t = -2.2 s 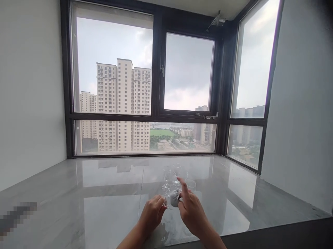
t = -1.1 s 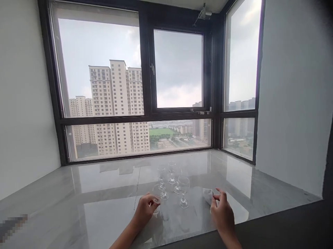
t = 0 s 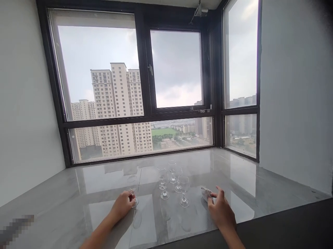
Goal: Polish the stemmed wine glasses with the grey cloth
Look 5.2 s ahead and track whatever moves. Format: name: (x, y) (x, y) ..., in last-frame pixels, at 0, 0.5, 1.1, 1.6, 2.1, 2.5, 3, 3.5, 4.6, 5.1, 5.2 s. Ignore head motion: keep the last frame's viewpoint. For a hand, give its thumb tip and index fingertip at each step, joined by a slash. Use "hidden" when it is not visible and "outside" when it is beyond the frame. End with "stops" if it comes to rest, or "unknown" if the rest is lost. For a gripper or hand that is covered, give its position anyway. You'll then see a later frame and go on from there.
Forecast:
stemmed wine glass: (132, 190) (116, 180) stops
stemmed wine glass: (164, 188) (164, 188) (164, 185) (114, 194) (112, 188) (109, 188) stops
stemmed wine glass: (162, 178) (162, 178) (162, 178) (162, 178) (162, 178) (162, 178) (161, 178) (115, 206) (102, 200) stops
stemmed wine glass: (184, 190) (184, 190) (184, 190) (184, 190) (184, 190) (184, 190) (184, 190) (184, 190) (182, 188) (135, 184) (131, 182)
left hand: (133, 199)/(134, 201) (117, 189)/(114, 191) (171, 206)/(171, 197) (122, 214)/(121, 205) (119, 204)/(118, 198) (118, 212)/(115, 201) (170, 194)/(166, 185) (125, 229)/(123, 215) (196, 220)/(191, 199) (145, 207)/(142, 196) (141, 201)/(138, 192)

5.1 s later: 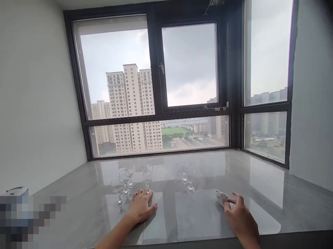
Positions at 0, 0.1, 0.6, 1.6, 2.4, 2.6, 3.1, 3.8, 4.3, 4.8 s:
stemmed wine glass: (148, 180) (144, 178) (143, 173) stops
stemmed wine glass: (190, 181) (190, 181) (190, 181) (160, 183) (142, 182) stops
stemmed wine glass: (184, 173) (184, 173) (184, 173) (184, 173) (184, 173) (184, 173) (181, 180) (135, 193) (154, 198) (157, 200)
left hand: (157, 203)/(154, 192) (153, 197)/(150, 188) (153, 188)/(146, 181) (170, 217)/(164, 196) (164, 211)/(156, 198) (192, 202)/(182, 188) (193, 206)/(186, 192) (142, 214)/(142, 203) (156, 214)/(159, 216) (159, 211)/(157, 215)

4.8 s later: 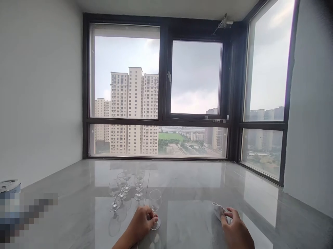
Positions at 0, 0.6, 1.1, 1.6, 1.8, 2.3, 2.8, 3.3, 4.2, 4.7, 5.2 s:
grey cloth: (219, 211) (218, 211) (164, 195) (173, 187) (166, 194) (167, 195) (173, 189) (176, 195) (177, 195) (172, 194) (172, 192)
stemmed wine glass: (155, 207) (172, 191) (171, 192) (165, 184) (161, 184) (165, 193) (167, 189) (165, 194) (166, 195) (166, 194) (165, 192)
left hand: (155, 219)/(153, 223) (166, 199)/(170, 197) (163, 201)/(166, 203) (162, 191)/(163, 196) (160, 191)/(160, 197) (160, 191)/(160, 196) (156, 191)/(159, 190) (153, 193)/(160, 192) (155, 196)/(161, 196) (156, 197)/(162, 195) (154, 195)/(160, 192)
right hand: (223, 213)/(225, 210) (225, 214)/(226, 206) (170, 200)/(162, 184) (172, 190)/(179, 182) (165, 196)/(173, 187) (166, 196)/(176, 189) (174, 192)/(182, 187) (176, 197)/(181, 188) (176, 195)/(182, 188) (175, 199)/(180, 188) (176, 195)/(184, 189)

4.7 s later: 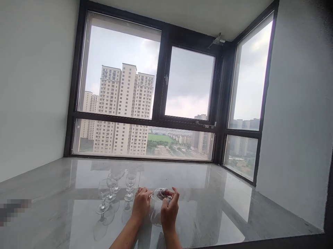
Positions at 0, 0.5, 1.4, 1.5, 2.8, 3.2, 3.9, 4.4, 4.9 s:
grey cloth: (164, 194) (164, 192) (165, 193) (159, 197) (215, 220) (183, 213) (170, 215) (163, 197) (172, 196)
stemmed wine glass: (130, 187) (130, 187) (130, 187) (130, 187) (130, 187) (130, 187) (136, 181) (163, 196) (161, 191)
stemmed wine glass: (159, 194) (157, 192) (146, 181) (146, 183) (174, 181) stops
left hand: (148, 198)/(154, 196) (146, 195)/(152, 193) (147, 190)/(148, 190) (149, 189)/(149, 190) (171, 190)/(172, 185) (146, 189)/(143, 182) (138, 186)/(134, 181) (154, 204)/(158, 191) (155, 193)/(154, 196)
right hand: (167, 198)/(172, 188) (168, 195)/(176, 189) (170, 195)/(176, 190) (165, 196)/(171, 189) (215, 223)/(225, 202) (187, 207)/(190, 194) (176, 219)/(177, 200) (165, 199)/(166, 185) (174, 193)/(178, 185)

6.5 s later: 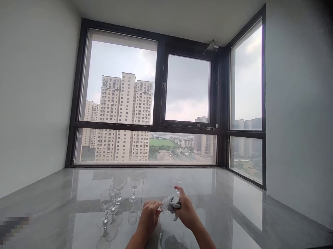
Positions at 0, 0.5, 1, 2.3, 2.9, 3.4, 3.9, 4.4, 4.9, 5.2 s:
grey cloth: (173, 204) (174, 208) (175, 205) (210, 211) (210, 212) (210, 213) (210, 212) (185, 211) (190, 209) (188, 213)
stemmed wine glass: (134, 188) (134, 188) (134, 188) (134, 188) (134, 187) (143, 185) (182, 215) (181, 217) (178, 210) (166, 201)
stemmed wine glass: (168, 205) (170, 209) (170, 207) (183, 199) stops
left hand: (158, 210)/(164, 206) (161, 210)/(166, 210) (162, 210)/(167, 209) (183, 209)/(180, 207) (142, 187)/(132, 185) (144, 192)/(141, 186) (174, 221)/(177, 215) (171, 220)/(175, 216) (168, 216)/(172, 213) (163, 204)/(164, 208)
right hand: (177, 209)/(173, 189) (179, 214)/(173, 190) (177, 212)/(176, 187) (215, 213)/(219, 200) (215, 213)/(219, 201) (215, 213)/(219, 201) (215, 214)/(217, 201) (188, 218)/(194, 198) (198, 218)/(190, 190) (194, 218)/(194, 197)

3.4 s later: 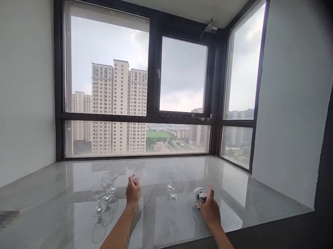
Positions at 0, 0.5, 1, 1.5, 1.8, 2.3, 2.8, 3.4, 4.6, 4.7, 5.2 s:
grey cloth: (200, 196) (200, 196) (175, 197) (180, 195) (178, 198) (160, 206) (169, 203) (200, 200) stops
stemmed wine glass: (137, 175) (174, 200) (173, 202) (170, 196) (159, 189) (143, 183) (157, 191) (165, 201) (177, 193) stops
left hand: (137, 181)/(135, 176) (166, 206)/(169, 201) (163, 205)/(167, 201) (160, 202)/(164, 199) (155, 192)/(156, 195) (152, 187)/(150, 194) (163, 200)/(162, 203) (168, 206)/(167, 208) (179, 205)/(179, 205) (180, 206)/(179, 204) (114, 194)/(102, 192)
right hand: (204, 197)/(209, 186) (204, 198)/(207, 186) (178, 203)/(185, 185) (188, 202)/(181, 178) (184, 202)/(185, 184) (163, 207)/(169, 189) (171, 203)/(175, 186) (204, 200)/(208, 192) stops

